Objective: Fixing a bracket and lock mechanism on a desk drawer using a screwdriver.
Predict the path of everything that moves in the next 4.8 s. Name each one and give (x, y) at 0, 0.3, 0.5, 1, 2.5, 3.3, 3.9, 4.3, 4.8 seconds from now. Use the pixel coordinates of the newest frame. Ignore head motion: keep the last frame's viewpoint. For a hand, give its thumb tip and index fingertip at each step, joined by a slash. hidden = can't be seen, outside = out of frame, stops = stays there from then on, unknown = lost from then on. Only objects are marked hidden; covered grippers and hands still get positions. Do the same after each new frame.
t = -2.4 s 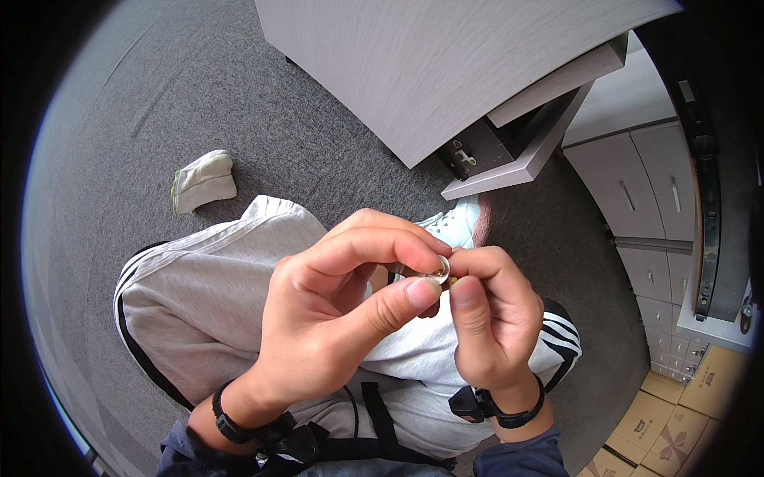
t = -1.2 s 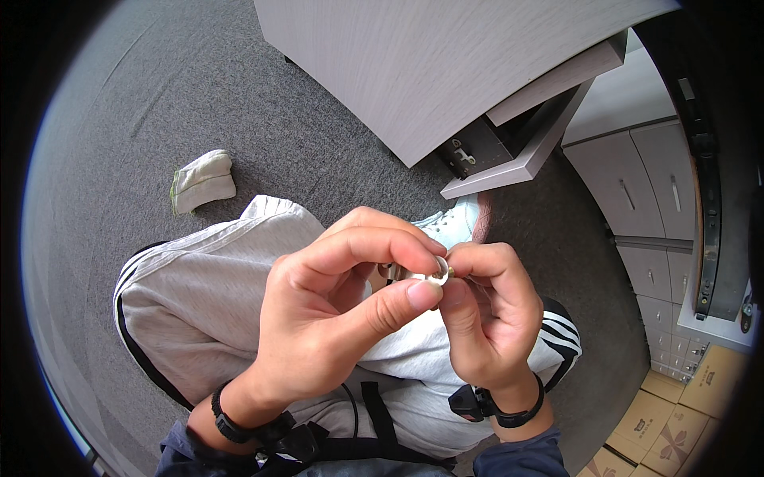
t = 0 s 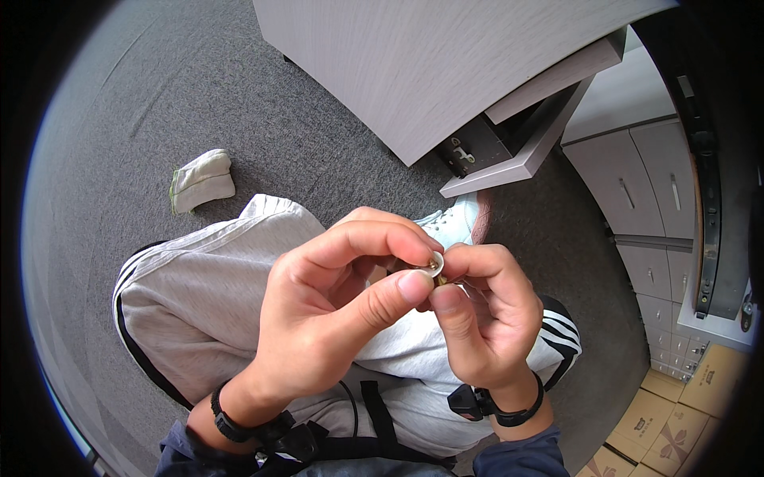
right hand: (434, 287)/(433, 268) (436, 285)/(430, 269) (441, 280)/(427, 270) (433, 274)/(432, 257) (433, 284)/(422, 273) (434, 278)/(417, 277) (435, 289)/(417, 292) (422, 276)/(431, 253) (420, 271)/(437, 253)

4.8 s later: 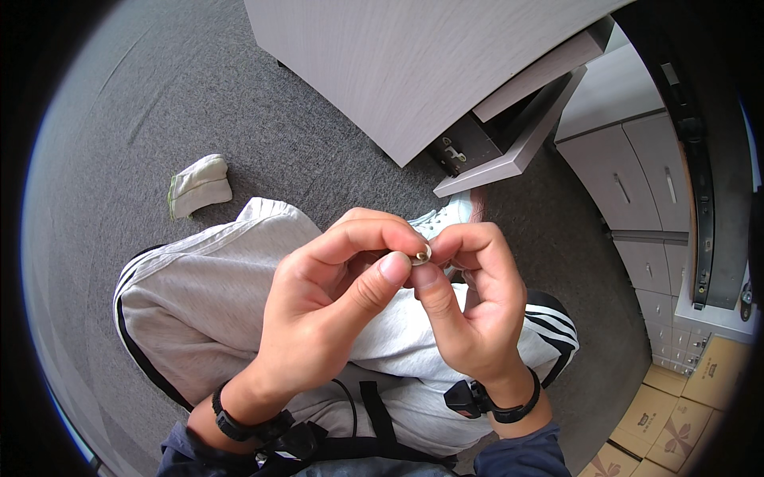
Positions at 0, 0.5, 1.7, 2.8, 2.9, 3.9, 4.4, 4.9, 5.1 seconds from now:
small silver metal bracket: (417, 256) (415, 254) (415, 258) (415, 258) (415, 258) (412, 249) (417, 262) (405, 274) (378, 260)
small brass screw: (421, 255) (419, 251) (422, 255) (420, 253) (420, 253) (420, 240) (435, 243) (398, 261) (465, 268)
left hand: (399, 267)/(417, 243) (398, 259)/(414, 242) (400, 261)/(414, 240) (399, 265)/(412, 241) (398, 264)/(412, 242) (400, 266)/(402, 225) (404, 262)/(420, 233) (389, 276)/(387, 248) (359, 262)/(367, 249)
right hand: (409, 267)/(426, 249) (410, 263)/(430, 239) (423, 266)/(410, 263) (412, 272)/(420, 254) (411, 271)/(421, 254) (413, 262)/(428, 240) (432, 254)/(439, 237) (430, 264)/(429, 244) (428, 266)/(434, 246)

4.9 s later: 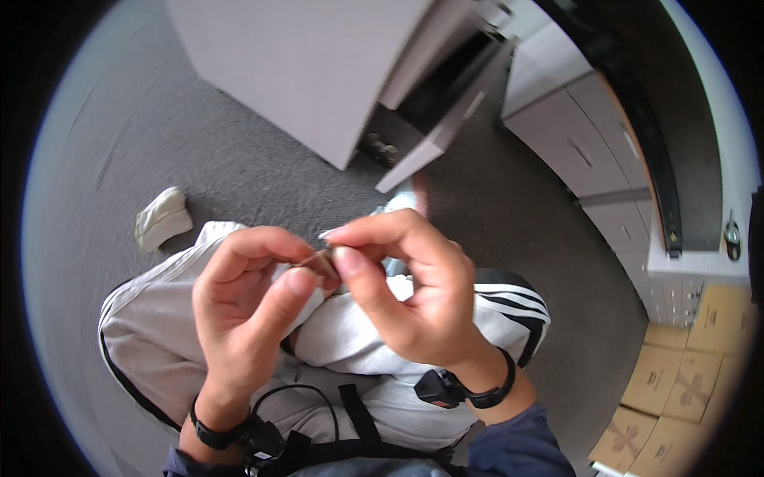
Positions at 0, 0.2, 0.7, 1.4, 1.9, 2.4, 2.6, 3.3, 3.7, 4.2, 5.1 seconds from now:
small silver metal bracket: (326, 267) (299, 257) (332, 269) (701, 228) (690, 220) (687, 214) (674, 228) (676, 222) (679, 219) stops
small brass screw: (318, 255) (376, 252) (560, 241) (701, 230) (693, 225) (692, 216) (680, 230) (682, 224) (685, 223) (689, 233) (689, 229)
black and yellow screwdriver: hidden hidden (516, 341) (516, 341) (516, 341) (516, 341) (516, 341) (516, 341) (516, 341) (521, 341) (622, 376)
left hand: (310, 270)/(307, 245) (288, 262)/(297, 249) (334, 272)/(331, 269) (717, 233)/(691, 210) (686, 215)/(700, 211) (681, 213)/(692, 215) (668, 219)/(683, 223) (666, 221)/(684, 218) (670, 223)/(684, 216) (676, 226)/(687, 217) (674, 226)/(688, 221)
right hand: (349, 254)/(345, 235) (345, 256)/(346, 236) (562, 297)/(584, 270) (492, 349)/(507, 345) (492, 348)/(506, 344) (493, 349)/(506, 345) (493, 349)/(506, 345) (494, 349)/(506, 346) (492, 349)/(506, 345) (514, 356)/(506, 351) (591, 404)/(544, 400)

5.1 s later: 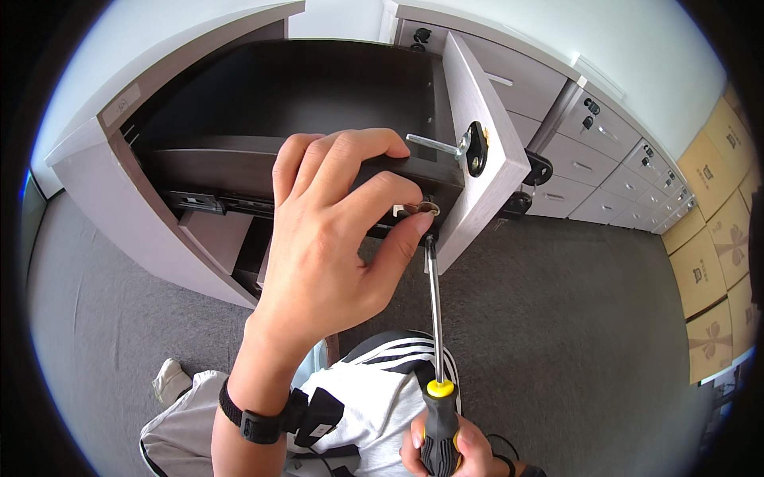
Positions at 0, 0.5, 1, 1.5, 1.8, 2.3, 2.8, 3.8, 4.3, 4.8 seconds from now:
small silver metal bracket: (412, 209) (417, 210) (421, 208) (423, 207) (423, 213) (424, 205) (417, 206) (420, 204) (428, 195) (430, 193)
small brass screw: (430, 205) (437, 207) (440, 205) (441, 204) (440, 209) (440, 203) (434, 205) (434, 206) (445, 200) (440, 200)
black and yellow screwdriver: (441, 391) (444, 373) (447, 371) (455, 372) (449, 375) (445, 369) (448, 371) (430, 373) (439, 372) (442, 370)
left hand: (407, 221)/(405, 207) (406, 223)/(405, 207) (402, 222)/(409, 203) (403, 221)/(412, 202) (410, 226)/(411, 204) (410, 218)/(415, 202) (399, 219)/(410, 203) (411, 207)/(416, 186) (416, 203)/(440, 180) (412, 205)/(431, 175)
right hand: (464, 422)/(410, 430) (465, 410)/(410, 425) (467, 405)/(410, 424) (479, 394)/(409, 421) (472, 402)/(398, 433) (477, 402)/(400, 418) (488, 408)/(414, 425) (453, 476)/(375, 457) (462, 473)/(386, 431) (479, 468)/(387, 437)

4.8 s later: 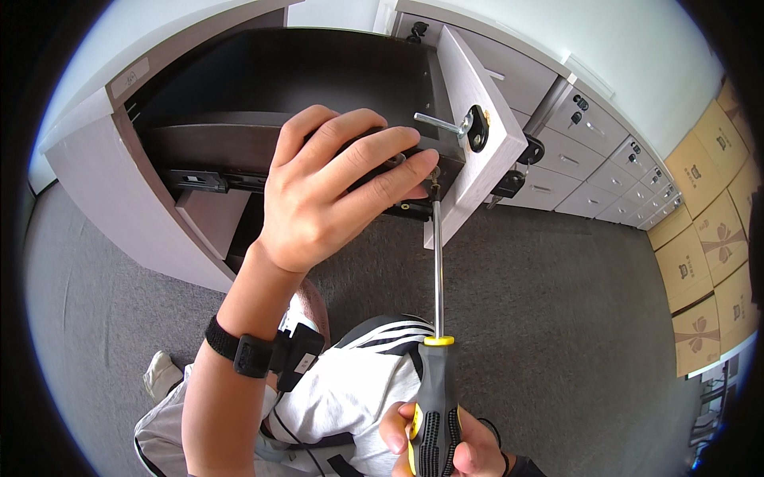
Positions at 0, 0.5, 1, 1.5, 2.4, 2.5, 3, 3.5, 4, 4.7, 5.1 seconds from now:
black and yellow screwdriver: (439, 346) (444, 346) (459, 343) (451, 342) (449, 342) (449, 343) (451, 341) stops
left hand: (404, 185)/(426, 155) (404, 182)/(428, 153) (406, 181)/(430, 154) (408, 180)/(432, 154) (412, 181)/(409, 155) (411, 180)/(407, 157) (409, 180)/(405, 159) (408, 181)/(402, 157) (410, 181)/(401, 155) (409, 181)/(399, 160) (411, 180)/(400, 162)
right hand: (484, 443)/(388, 418) outside/(374, 423) (496, 467)/(394, 425) (481, 425)/(391, 428) (500, 469)/(409, 430) (489, 476)/(400, 429) outside/(413, 431) outside/(414, 418) outside/(412, 417) outside/(390, 408) (485, 467)/(398, 414)

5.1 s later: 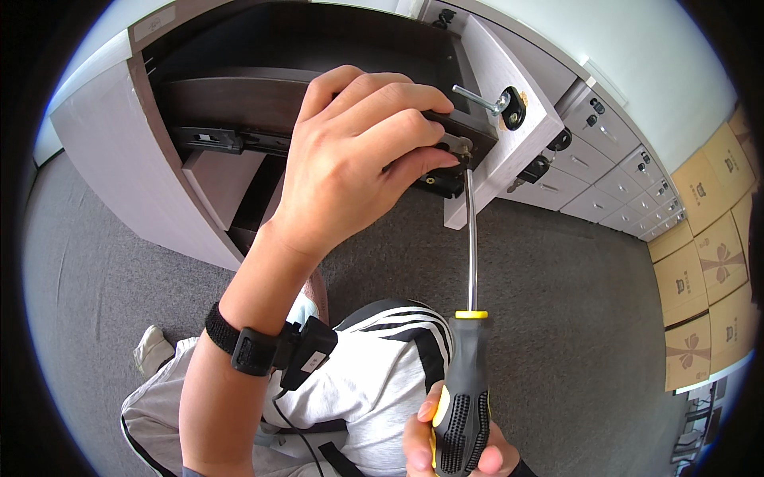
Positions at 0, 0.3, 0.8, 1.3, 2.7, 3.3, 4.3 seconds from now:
black and yellow screwdriver: (472, 321) (464, 321) (460, 320) (471, 322) (450, 310) (471, 307) (389, 315)
right hand: (497, 458)/(407, 399) (507, 444)/(394, 405) (480, 390)/(391, 384) (506, 387)/(410, 420) (475, 399)/(374, 399) (519, 358)/(445, 376) (413, 376)/(410, 359)

